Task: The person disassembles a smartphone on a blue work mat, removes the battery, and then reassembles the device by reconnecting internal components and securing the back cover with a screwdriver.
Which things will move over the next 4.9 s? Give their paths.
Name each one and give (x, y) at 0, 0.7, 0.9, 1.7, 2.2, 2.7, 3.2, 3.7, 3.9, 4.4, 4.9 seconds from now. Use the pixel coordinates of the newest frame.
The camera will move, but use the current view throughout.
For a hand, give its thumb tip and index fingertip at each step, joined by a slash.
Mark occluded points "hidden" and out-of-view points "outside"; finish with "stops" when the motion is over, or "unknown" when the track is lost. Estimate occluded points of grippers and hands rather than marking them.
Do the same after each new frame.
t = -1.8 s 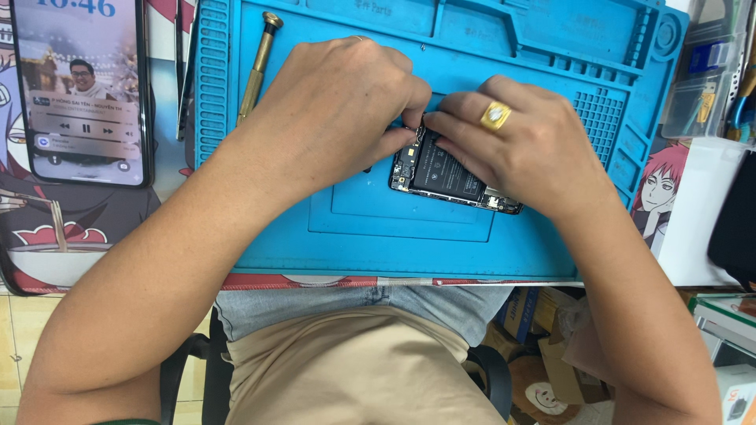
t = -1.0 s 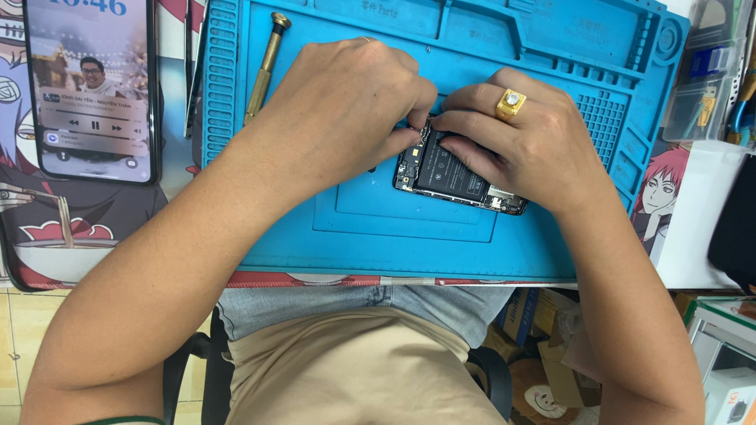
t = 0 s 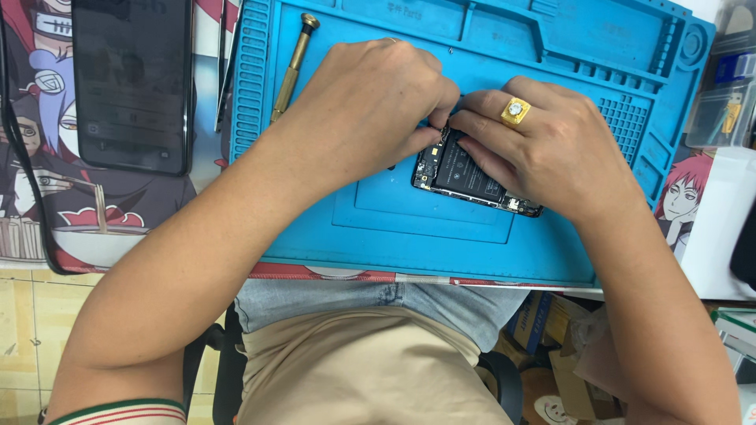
opened smartphone with exposed battery: (476, 176) (499, 167) (489, 163) (519, 183) (519, 183) (494, 163) (491, 169) (482, 171) (474, 168) (471, 164) (501, 172)
black phone speaker module: hidden (409, 133) (405, 131) (491, 132) (459, 141) (432, 150) stops
brass precision screwdriver: (293, 70) (293, 70) (293, 70) (293, 70) (293, 70) (293, 70) (293, 70) (293, 70) (293, 70) outside outside
left hand: (432, 132)/(427, 127) (381, 156)/(428, 70) (383, 177)/(419, 96) (461, 178)/(541, 95) (434, 191)/(484, 88) (412, 196)/(420, 115) (417, 203)/(420, 123) (436, 180)/(424, 126) (414, 175)/(442, 110) outside/(308, 9) (470, 1)/outside
right hand: (459, 131)/(454, 117) (456, 193)/(479, 105) (442, 210)/(466, 113) (501, 114)/(508, 133) (479, 130)/(496, 145) (448, 205)/(467, 115) (450, 202)/(444, 149) (432, 176)/(448, 153) (432, 170)/(446, 150) (425, 173)/(440, 142) (554, 74)/(555, 62)

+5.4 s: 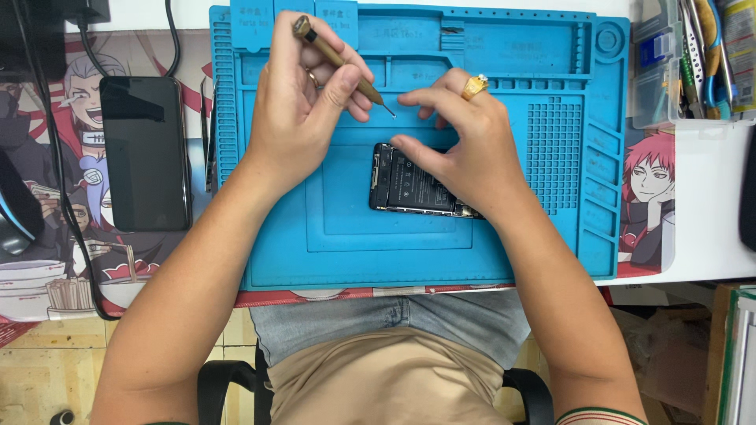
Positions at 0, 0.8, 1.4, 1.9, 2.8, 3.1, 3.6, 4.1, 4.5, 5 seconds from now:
brass precision screwdriver: (341, 63) (359, 76) (356, 74) (376, 101) (396, 115) (389, 108) (391, 116) (386, 109) (393, 108) (364, 87)
left hand: (356, 64)/(338, 55) (370, 74)/(351, 61) (372, 76)/(353, 63) (384, 119)/(377, 69) (391, 117)/(415, 100) (396, 120)/(405, 85) (412, 130)/(409, 97) (406, 112)/(406, 87) (398, 122)/(411, 77) (379, 106)/(347, 38)
right hand: (391, 137)/(400, 102) (399, 128)/(411, 132) (397, 126)/(412, 128) (381, 165)/(400, 162) (385, 163)/(378, 129) (384, 164)/(400, 161) (383, 160)/(402, 162) (382, 163)/(398, 160) (382, 162)/(400, 156) (384, 144)/(405, 139)

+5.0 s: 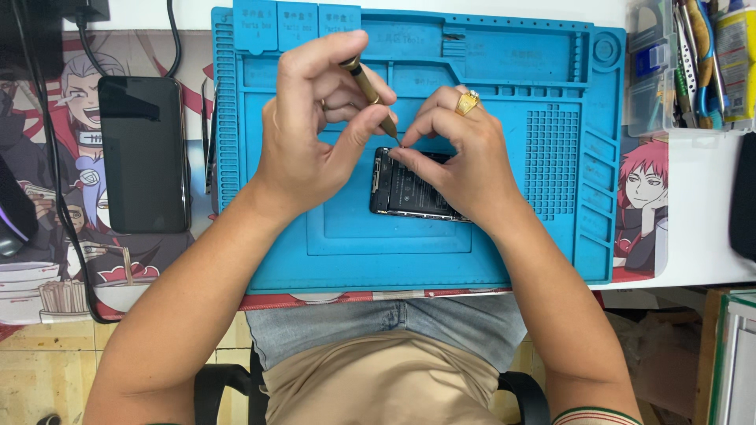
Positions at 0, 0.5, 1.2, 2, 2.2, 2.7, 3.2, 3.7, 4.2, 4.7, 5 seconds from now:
opened smartphone with exposed battery: (428, 189) (428, 189) (422, 173) (429, 176) stops
black phone speaker module: (382, 179) (382, 179) hidden hidden hidden hidden hidden hidden hidden (384, 164) (381, 166)
brass precision screwdriver: (371, 94) (372, 95) (394, 150) hidden hidden hidden hidden hidden hidden (350, 90) (314, 65)
left hand: (384, 113)/(355, 45) (381, 109)/(353, 46) (397, 152)/(403, 128) (420, 168)/(419, 158) (411, 160)/(424, 156) (415, 165)/(426, 165) (415, 171)/(425, 167) (413, 176)/(421, 169) (417, 173)/(419, 167) (358, 84)/(353, 46) (320, 60)/(321, 20)
right hand: (386, 150)/(407, 145) (386, 149)/(409, 147) (396, 206)/(406, 144) (393, 184)/(409, 154) (388, 195)/(417, 161) (386, 193)/(416, 158) (386, 191)/(413, 156) (386, 191)/(408, 154) (384, 191)/(407, 152) (387, 176)/(379, 161) (378, 172)/(382, 165)

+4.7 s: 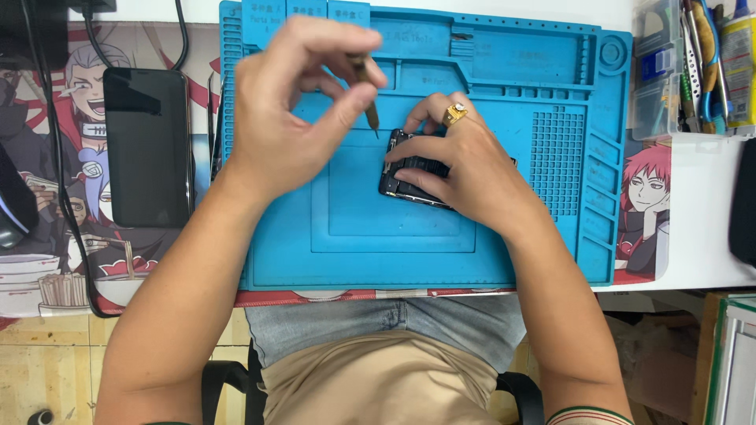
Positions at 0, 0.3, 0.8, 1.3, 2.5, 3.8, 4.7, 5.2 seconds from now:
brass precision screwdriver: (364, 87) (327, 62) (323, 53) (320, 48) (342, 50) (342, 50) (365, 79) (392, 97)
left hand: (372, 82)/(370, 43) (333, 58)/(336, 17) (332, 69)/outside (330, 68)/outside (347, 63)/outside (358, 54)/outside (378, 84)/(353, 22) (404, 106)/(388, 47)
right hand: (394, 175)/(387, 160) (386, 171)/(389, 164) (383, 153)/(393, 149) (380, 149)/(389, 145) (412, 103)/(401, 96) (377, 124)/(385, 124) (399, 137)/(407, 131) (398, 137)/(411, 133)

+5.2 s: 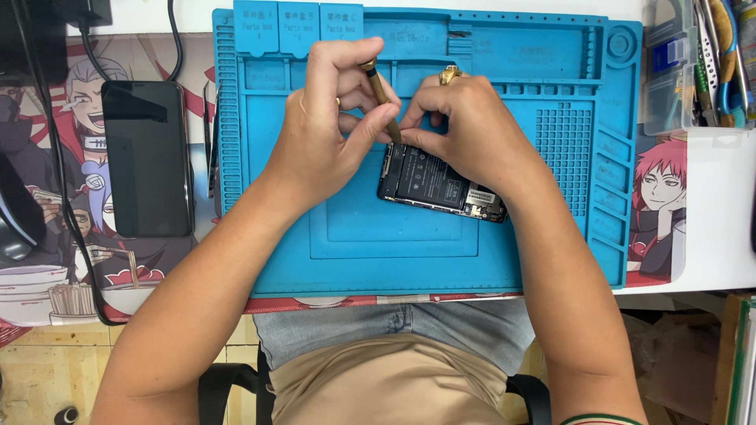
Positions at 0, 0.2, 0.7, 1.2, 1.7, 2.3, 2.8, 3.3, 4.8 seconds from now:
brass precision screwdriver: (383, 100) (384, 101) (397, 109) hidden hidden hidden (350, 69) (339, 61) (390, 101)
left hand: (396, 109)/(375, 49) (397, 111)/(378, 52) (404, 129)/(402, 75) (428, 134)/(445, 124) (420, 135)/(452, 127) (433, 147)/(447, 115) (369, 88)/(310, 10) (357, 80)/(288, 4) (400, 120)/(400, 72)
right hand: (394, 139)/(408, 135) (391, 140)/(410, 136) (399, 136)/(418, 134) (406, 135)/(440, 136) (426, 133)/(435, 130) (422, 124)/(427, 120) (389, 112)/(412, 112) (383, 118)/(410, 117) (399, 145)/(406, 137)

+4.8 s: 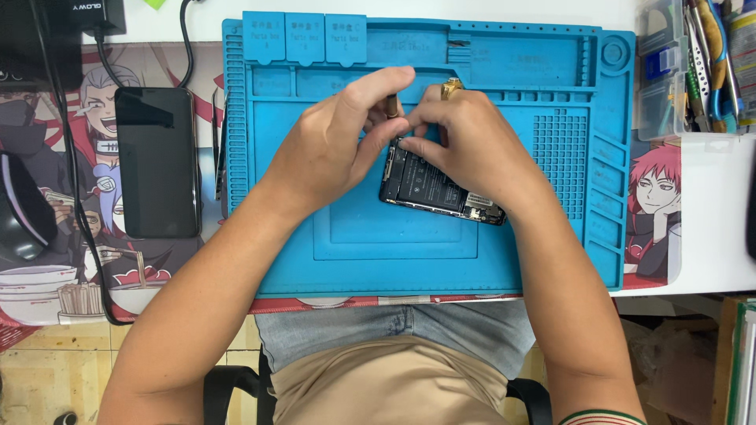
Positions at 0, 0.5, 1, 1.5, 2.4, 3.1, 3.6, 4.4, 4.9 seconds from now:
brass precision screwdriver: (392, 106) (390, 107) (407, 142) hidden hidden hidden (421, 155) (359, 88) (347, 71)
tiny screw: hidden hidden hidden hidden hidden hidden hidden (367, 144) (384, 133)
left hand: (401, 124)/(402, 79) (398, 122)/(399, 75) (414, 156)/(423, 120) (417, 155)/(435, 149) (430, 183)/(437, 168) (425, 182)/(431, 177) (414, 172)/(453, 140) (365, 102)/(368, 26) (361, 84)/(327, 1)
right hand: (401, 148)/(407, 140) (401, 146)/(405, 139) (415, 143)/(418, 146) (425, 150)/(411, 144) (425, 143)/(421, 149) (412, 184)/(410, 151) (405, 198)/(404, 163) (405, 145)/(392, 128) (380, 149)/(385, 136)

